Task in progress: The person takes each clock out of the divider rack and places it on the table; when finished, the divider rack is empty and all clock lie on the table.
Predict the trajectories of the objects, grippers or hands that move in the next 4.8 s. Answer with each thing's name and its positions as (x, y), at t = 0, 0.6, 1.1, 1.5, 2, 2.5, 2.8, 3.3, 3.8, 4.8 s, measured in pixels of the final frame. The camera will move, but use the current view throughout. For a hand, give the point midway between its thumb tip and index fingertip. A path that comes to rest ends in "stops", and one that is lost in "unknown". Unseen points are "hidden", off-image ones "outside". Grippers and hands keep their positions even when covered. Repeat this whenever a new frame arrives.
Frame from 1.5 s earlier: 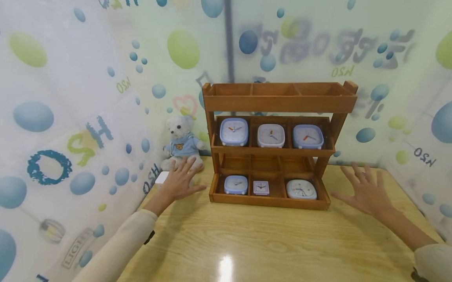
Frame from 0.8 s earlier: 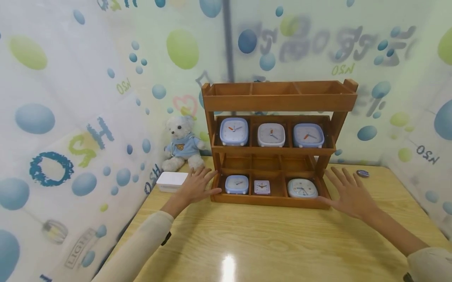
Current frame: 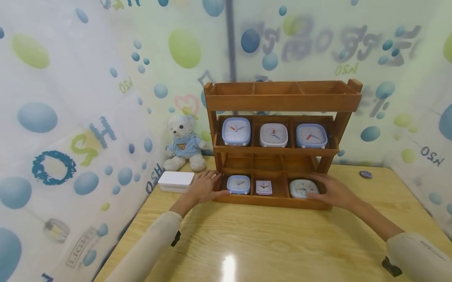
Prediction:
white oval alarm clock: (304, 189) (302, 188) (302, 188) (302, 188) (303, 184) (322, 184) (338, 186) (350, 181) (344, 183) (343, 184)
right hand: (303, 185) (297, 187) (296, 188) (296, 188) (295, 183) (314, 184) (328, 185) (342, 178) (337, 180) (318, 180)

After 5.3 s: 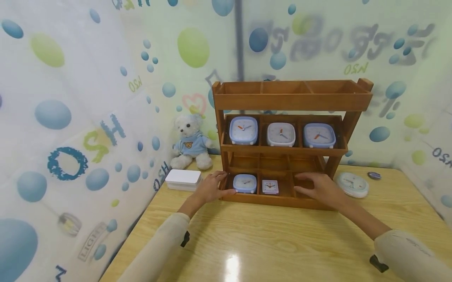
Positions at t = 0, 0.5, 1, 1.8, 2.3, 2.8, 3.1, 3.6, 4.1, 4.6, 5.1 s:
small pink square clock: (270, 186) (270, 186) (269, 186) (278, 180) (295, 178) (329, 180) (354, 180) (386, 183) (386, 194) stops
right hand: (292, 183) (275, 182) (266, 186) (273, 183) (289, 180) (324, 182) (348, 183) (380, 186) (383, 193) (375, 191) (349, 188)

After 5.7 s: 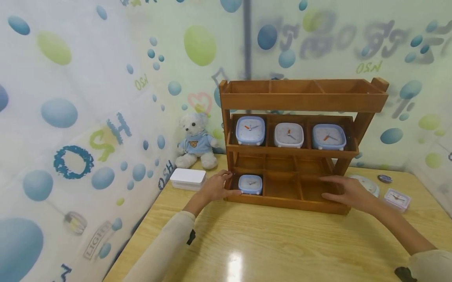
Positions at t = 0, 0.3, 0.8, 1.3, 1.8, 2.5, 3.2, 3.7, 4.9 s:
light blue alarm clock: (250, 185) (250, 185) (250, 185) (250, 185) (249, 184) (249, 184) (251, 181) (261, 186) (304, 191)
right hand: (318, 188) (299, 184) (271, 182) (250, 182) (243, 184) (242, 184) (243, 180) (252, 185) (296, 189)

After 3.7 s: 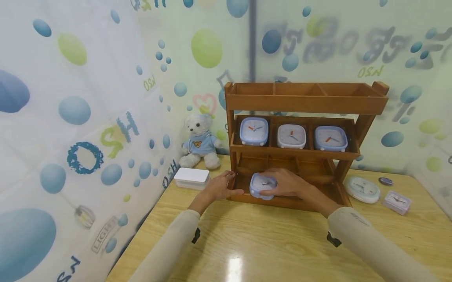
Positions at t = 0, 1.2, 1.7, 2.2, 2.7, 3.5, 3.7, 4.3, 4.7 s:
light blue alarm clock: (263, 186) (306, 191) (339, 186) (363, 188) (383, 197) (401, 213) (401, 217) (404, 220) (405, 221)
right hand: (255, 185) (298, 189) (329, 184) (355, 187) (375, 193) (394, 210) (395, 213) (396, 217) (395, 205)

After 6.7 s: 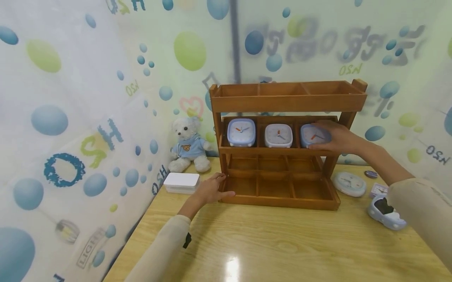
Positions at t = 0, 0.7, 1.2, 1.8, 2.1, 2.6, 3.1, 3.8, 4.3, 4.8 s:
periwinkle alarm clock with red hand: (316, 136) (316, 133) (322, 136) (349, 155) (363, 167) (360, 186) (358, 194) (356, 199) (356, 203) (356, 204)
right hand: (308, 137) (306, 134) (313, 137) (340, 158) (353, 171) (350, 185) (349, 193) (347, 198) (351, 200) (352, 198)

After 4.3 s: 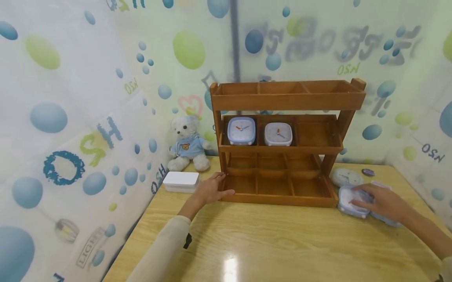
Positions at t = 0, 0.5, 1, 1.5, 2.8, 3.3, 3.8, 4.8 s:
right hand: (349, 198) (350, 196) (342, 180) (329, 171) (285, 141) (273, 141) (271, 140) (270, 136)

